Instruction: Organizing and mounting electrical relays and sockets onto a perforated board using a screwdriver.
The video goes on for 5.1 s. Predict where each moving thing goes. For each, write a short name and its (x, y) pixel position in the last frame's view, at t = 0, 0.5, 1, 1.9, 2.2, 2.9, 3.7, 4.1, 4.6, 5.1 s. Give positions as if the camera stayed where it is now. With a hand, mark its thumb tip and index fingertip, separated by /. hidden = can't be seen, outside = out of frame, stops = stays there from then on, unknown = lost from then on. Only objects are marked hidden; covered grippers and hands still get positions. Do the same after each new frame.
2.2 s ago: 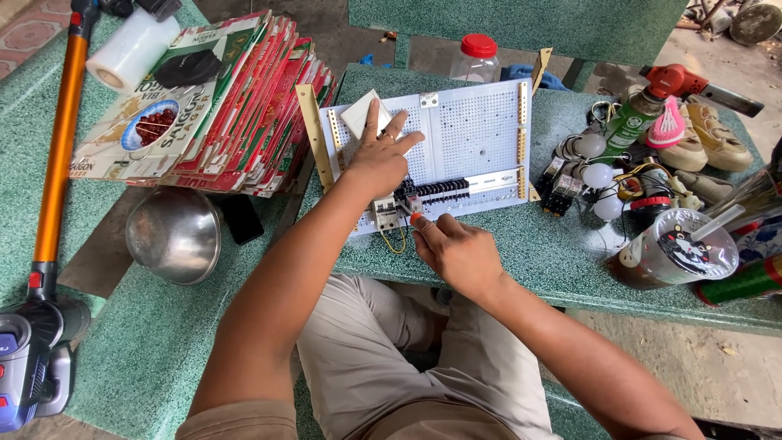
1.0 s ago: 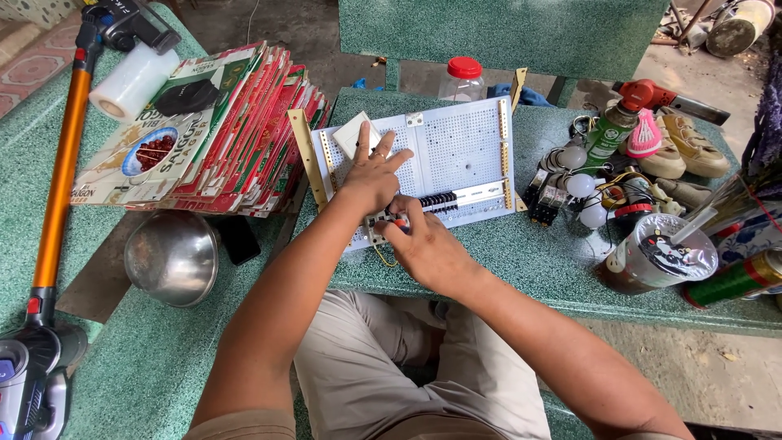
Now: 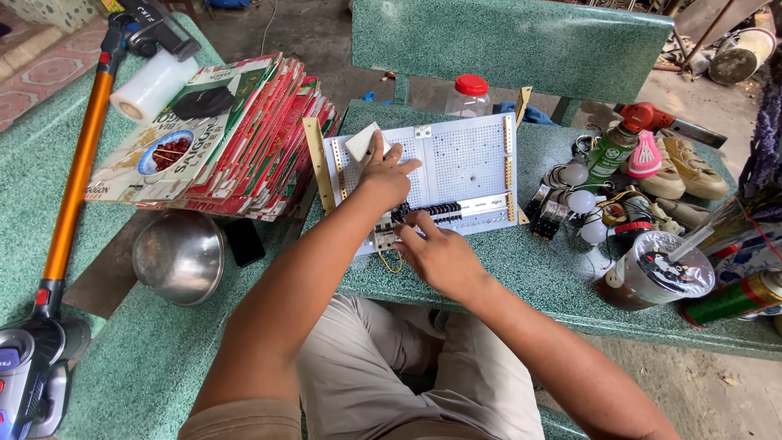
right hand: (399, 245)/(400, 235) (405, 250)/(403, 241) (410, 246)/(405, 238) (407, 244)/(404, 232) (410, 245)/(403, 233) (418, 247)/(414, 241) (408, 237)/(416, 222) (412, 242)/(404, 220) (410, 247)/(406, 229) (405, 238)/(407, 216)

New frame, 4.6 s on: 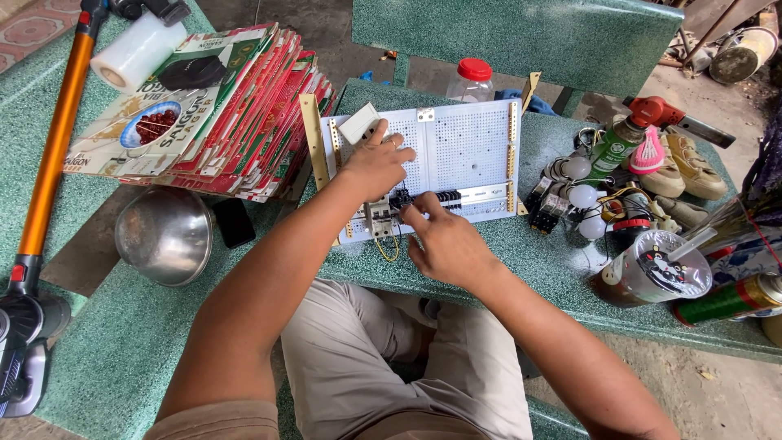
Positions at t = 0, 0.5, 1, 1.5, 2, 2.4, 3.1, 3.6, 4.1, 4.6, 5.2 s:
right hand: (410, 238)/(407, 220) (406, 229)/(409, 206) (413, 232)/(418, 220) (409, 226)/(415, 223) (412, 237)/(413, 232) (394, 233)/(399, 224) (396, 231)/(392, 220) (397, 230)/(401, 218) (406, 227)/(403, 219) (401, 234)/(399, 220) (406, 235)/(402, 226)

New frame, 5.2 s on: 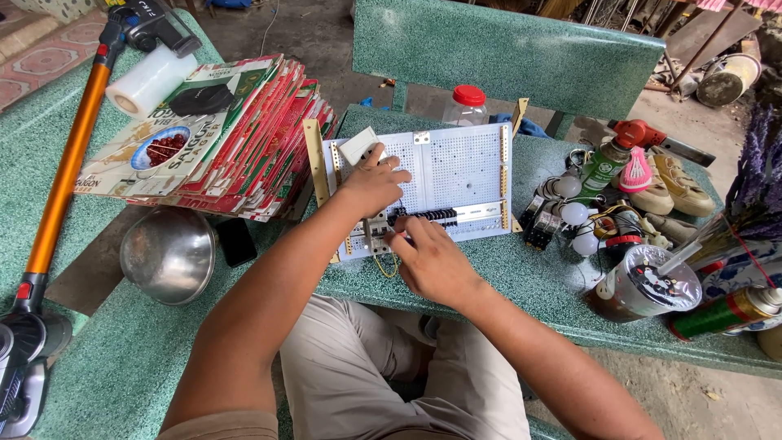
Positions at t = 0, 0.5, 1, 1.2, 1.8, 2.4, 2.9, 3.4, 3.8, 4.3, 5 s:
orange and blue screwdriver: (403, 235) (402, 242) (398, 238) (397, 237) (397, 240) (401, 239) (399, 241) (402, 244) (421, 253) (508, 271) (494, 271)
white socket box with black wires: (360, 148) (360, 148) (371, 164) (373, 166) (372, 168) (372, 168) (373, 168) (373, 168) (372, 166) (314, 145) (312, 270)
left hand: (376, 196)/(385, 197) (387, 192)/(397, 187) (380, 196)/(378, 135) (383, 197)/(380, 137) (381, 198)/(378, 139) (381, 199)/(379, 140) (381, 200)/(379, 141) (381, 199)/(378, 141) (381, 198)/(380, 137) (355, 170)/(296, 111) (252, 296)/(322, 231)
right hand: (400, 255)/(396, 246) (400, 248)/(401, 233) (397, 250)/(396, 226) (404, 251)/(390, 229) (397, 249)/(399, 233) (404, 254)/(401, 240) (399, 250)/(406, 239) (399, 254)/(402, 241) (418, 264)/(415, 259) (519, 267)/(512, 264) (499, 281)/(505, 269)

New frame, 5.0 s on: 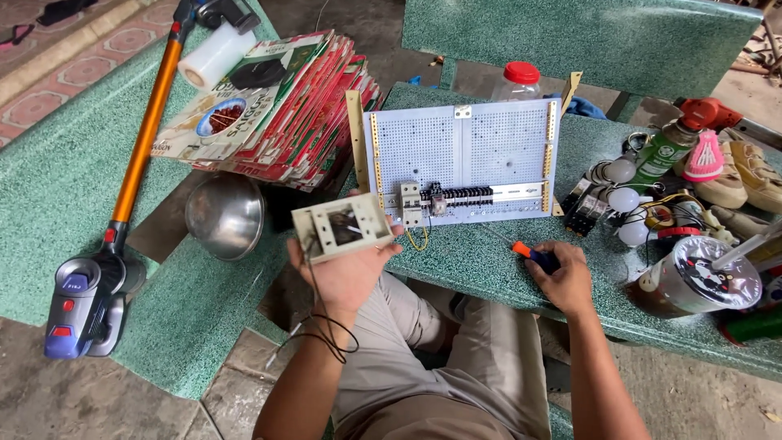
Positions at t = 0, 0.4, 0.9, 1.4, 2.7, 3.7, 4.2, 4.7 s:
white socket box with black wires: (342, 227) (423, 253) (443, 278) (439, 286) (450, 288) (463, 313) (667, 165) (678, 200)
left hand: (288, 245)/(353, 192) (430, 297)/(406, 210) (456, 287)/(423, 257) (414, 271)/(436, 258) (442, 312)/(424, 282) (444, 324)/(452, 288) (398, 298)/(405, 289) (393, 303)/(400, 293)
right hand: (531, 263)/(539, 251) (475, 320)/(462, 284) (478, 330)/(473, 305) (465, 316)/(457, 298) (457, 319)/(463, 331) (469, 333)/(477, 293) (668, 175)/(702, 169) (699, 201)/(706, 197)

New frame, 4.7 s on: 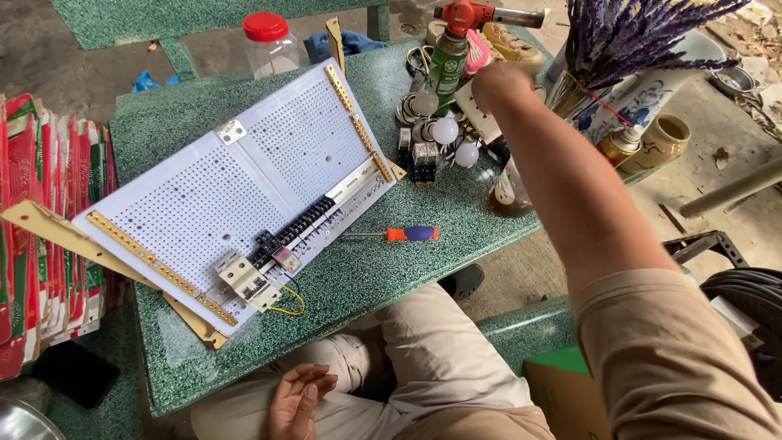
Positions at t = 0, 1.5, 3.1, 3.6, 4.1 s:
white socket box with black wires: (480, 109) (507, 115) stops
plastic drink cup with straw: (511, 192) (634, 369) (685, 345) (640, 296) (619, 312)
left hand: (313, 388)/(312, 368) (276, 400)/(283, 383) unknown
right hand: (497, 104)/(498, 96) (741, 362)/(619, 365) (776, 361)/(642, 334) (619, 316)/(639, 265) (600, 346)/(618, 280)

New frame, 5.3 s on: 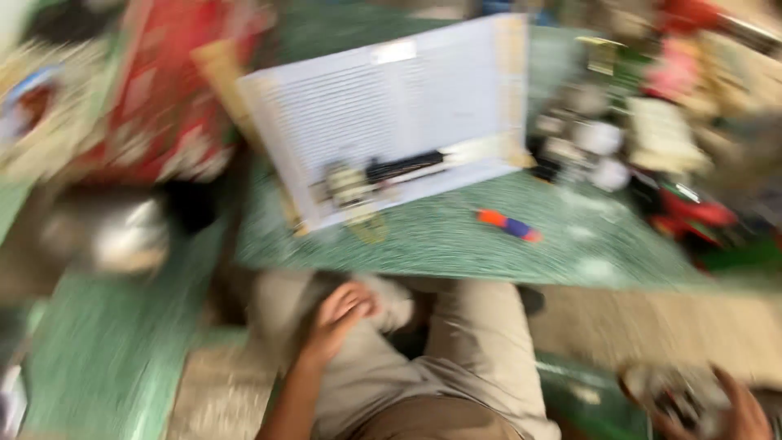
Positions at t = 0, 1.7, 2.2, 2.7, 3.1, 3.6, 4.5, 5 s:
orange and blue screwdriver: (501, 222) (501, 222) (501, 222) (501, 222) (501, 218) (494, 219) (510, 219) (414, 273)
plastic drink cup with straw: (676, 401) (46, 357) (51, 351) (49, 362) stops
left hand: (365, 309)/(364, 293) (87, 334)/(13, 373) (93, 346)/(26, 397) (257, 303)/(230, 294) (285, 295)/(269, 283) (378, 225)/(352, 166) (360, 232)/(318, 204) (359, 230)/(330, 203)

